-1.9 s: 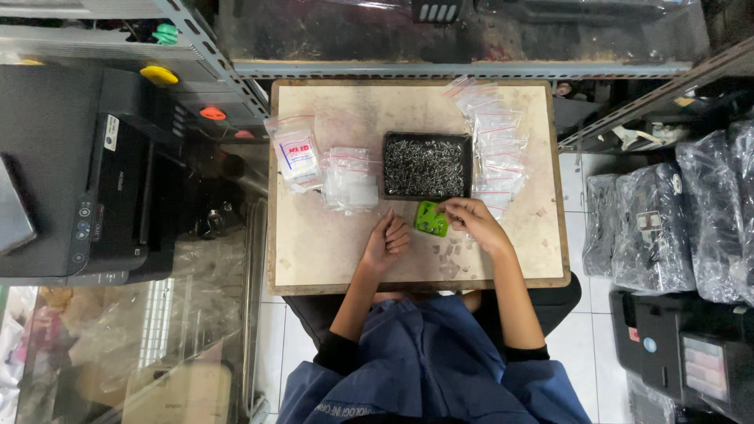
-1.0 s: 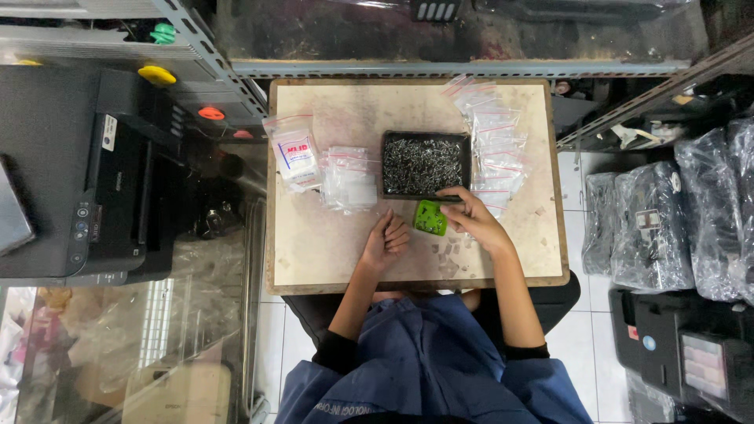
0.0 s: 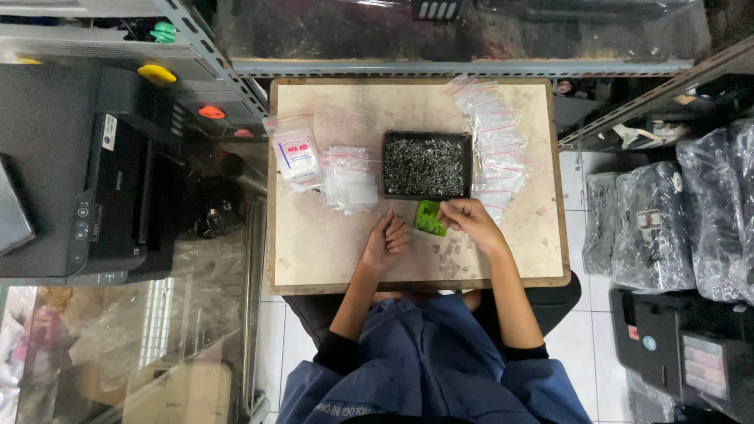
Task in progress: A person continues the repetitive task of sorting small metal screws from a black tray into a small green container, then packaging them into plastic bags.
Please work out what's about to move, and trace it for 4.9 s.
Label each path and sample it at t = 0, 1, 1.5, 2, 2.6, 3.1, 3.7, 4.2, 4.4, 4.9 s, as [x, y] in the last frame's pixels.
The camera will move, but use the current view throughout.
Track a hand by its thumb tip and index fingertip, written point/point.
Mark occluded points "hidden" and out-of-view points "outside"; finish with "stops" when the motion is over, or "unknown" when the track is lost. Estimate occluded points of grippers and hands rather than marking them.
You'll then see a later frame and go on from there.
right hand: [440, 204]/[438, 215] [446, 212]/[432, 206] [440, 211]/[433, 212] [444, 210]/[435, 207] [439, 205]/[435, 210] [442, 204]/[431, 207] [438, 205]/[430, 205] [446, 211]/[431, 202] [443, 208]/[429, 201] [448, 198]/[437, 212]

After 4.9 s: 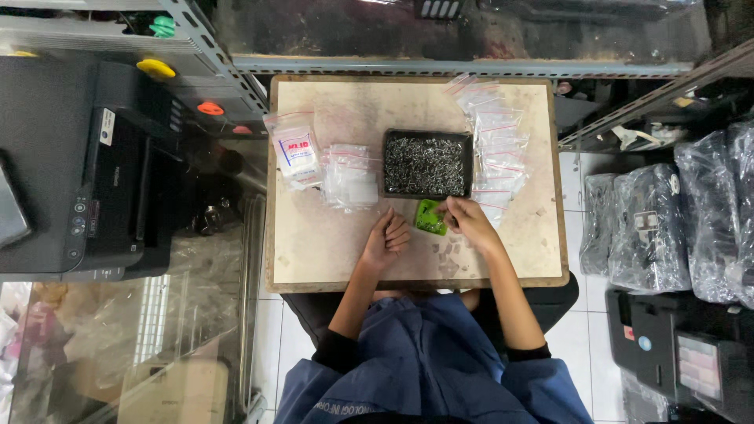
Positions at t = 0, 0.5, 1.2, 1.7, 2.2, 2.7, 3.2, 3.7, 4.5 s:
right hand: [449, 198]/[438, 212] [437, 207]/[444, 227] [438, 207]/[446, 226] [447, 208]/[434, 194] [447, 209]/[437, 198] [447, 205]/[436, 198] [451, 210]/[438, 205] [441, 218]/[442, 211] [447, 208]/[443, 205]

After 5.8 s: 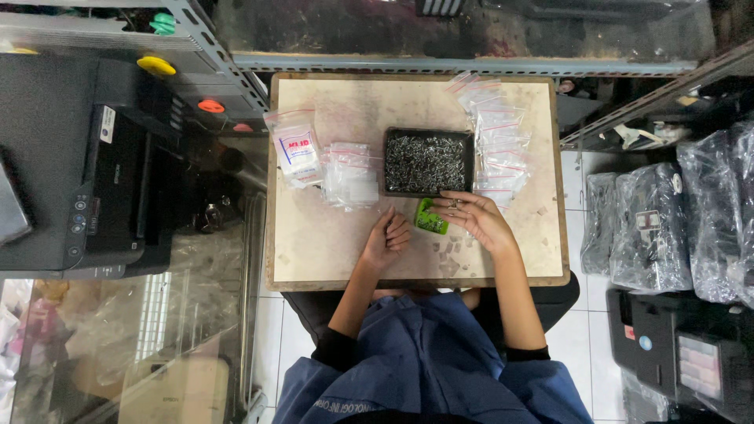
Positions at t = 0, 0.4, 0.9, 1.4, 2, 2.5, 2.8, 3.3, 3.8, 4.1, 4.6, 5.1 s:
handful of small metal screws: [455, 206] [456, 215] [455, 217] [454, 212] [460, 212] [462, 207] [465, 207] [459, 205] [456, 204] [455, 202] [448, 157] hidden
left hand: [392, 208]/[388, 230] [391, 208]/[387, 231] [392, 207]/[387, 231] [391, 208]/[387, 231] [391, 207]/[387, 231] [392, 208]/[387, 231] [391, 207]/[387, 230] [391, 208]/[387, 231] [391, 208]/[386, 231] [391, 208]/[387, 232] [390, 207]/[387, 229] [441, 164]/[441, 147]
right hand: [456, 205]/[442, 193] [445, 206]/[440, 205] [449, 204]/[438, 207] [449, 215]/[438, 201] [439, 222]/[440, 209] [454, 213]/[445, 200] [450, 216]/[448, 199] [456, 201]/[445, 195] [454, 209]/[446, 193] [457, 202]/[447, 191] [472, 158]/[448, 145] [463, 159]/[443, 157]

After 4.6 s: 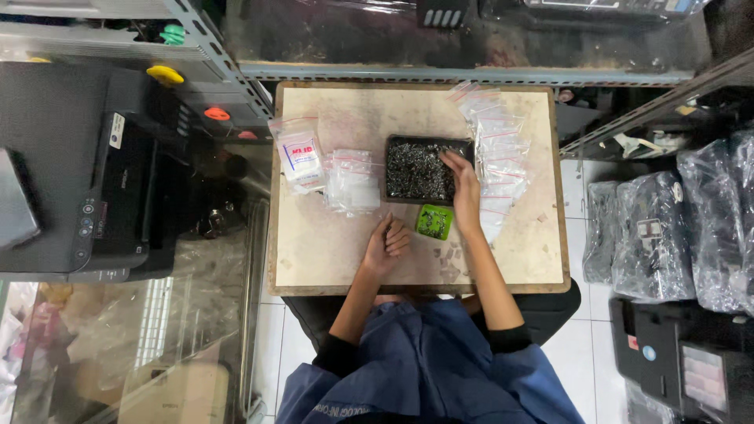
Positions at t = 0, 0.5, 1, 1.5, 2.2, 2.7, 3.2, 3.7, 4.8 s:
small clear zip bag: hidden hidden [354, 184] [353, 184] [377, 211] [403, 230] [401, 247] [412, 253] [406, 236]
left hand: [390, 214]/[387, 235] [440, 171]/[440, 155] [361, 173]/[353, 158] [371, 191]/[356, 173] [366, 208]/[364, 192] [404, 245]/[405, 237] [414, 253]/[405, 249] [412, 260]/[407, 260] [419, 225]/[405, 222]
right hand: [470, 166]/[447, 153] [461, 166]/[441, 164] [450, 172]/[439, 172] [449, 174]/[438, 173] [437, 204]/[432, 195] [411, 238]/[408, 234] [412, 258]/[409, 252] [426, 265]/[429, 261] [417, 260]/[419, 271]

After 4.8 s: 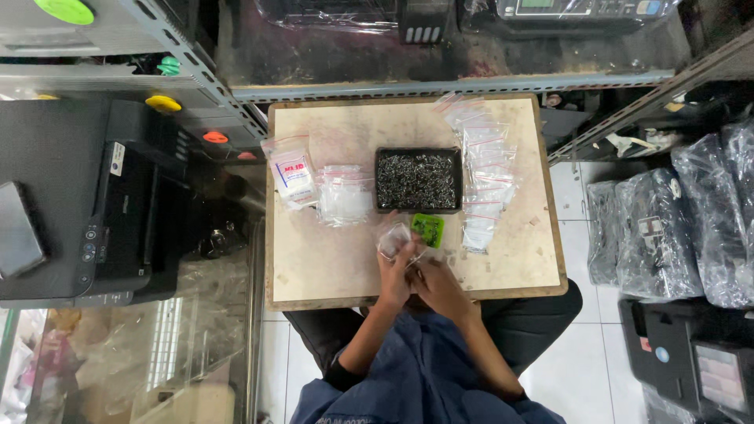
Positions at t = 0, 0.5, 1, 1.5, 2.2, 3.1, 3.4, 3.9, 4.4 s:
small green plastic container: [426, 230] [426, 230] [426, 230] [427, 233] [427, 231] [407, 225] [422, 218] [435, 234] [436, 232]
small clear zip bag: [397, 244] [393, 246] [390, 259] [378, 251] [377, 210] [390, 221] [395, 224] [381, 230] [370, 235]
left hand: [408, 232]/[395, 230] [398, 253]/[384, 241] [408, 260]/[398, 248] [404, 267]/[386, 236] [360, 182]/[380, 191] [397, 195]/[415, 196] [386, 202]/[407, 205] [343, 221]/[398, 233] [368, 242]/[350, 216]
right hand: [409, 267]/[413, 278] [415, 272]/[400, 271] [411, 279]/[410, 259] [423, 261]/[436, 237] [418, 256]/[442, 212] [401, 244]/[397, 201] [422, 241]/[426, 191] [423, 250]/[433, 218] [392, 237]/[390, 232]

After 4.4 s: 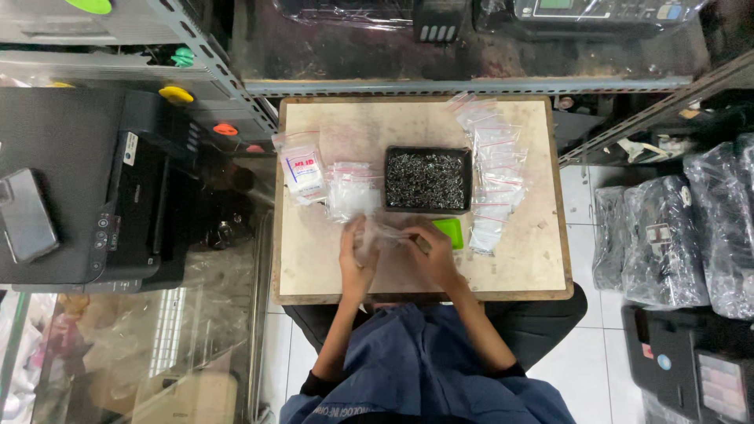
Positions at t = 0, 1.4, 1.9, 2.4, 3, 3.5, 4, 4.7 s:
small green plastic container: [447, 233] [447, 233] [447, 233] [447, 233] [432, 230] [427, 234] stops
small clear zip bag: [382, 234] [400, 255] [413, 276] [478, 255] [491, 248] stops
left hand: [380, 241]/[363, 214] [395, 255]/[390, 261] [410, 272]/[405, 273] [441, 263]/[423, 226] [440, 248]/[424, 208] [436, 250]/[421, 214] stops
right hand: [404, 237]/[402, 232] [407, 253]/[415, 261] [423, 275]/[439, 277] [496, 244]/[495, 242] [420, 189]/[424, 176] [421, 195]/[428, 187] [422, 194]/[428, 194] [424, 197]/[429, 197]

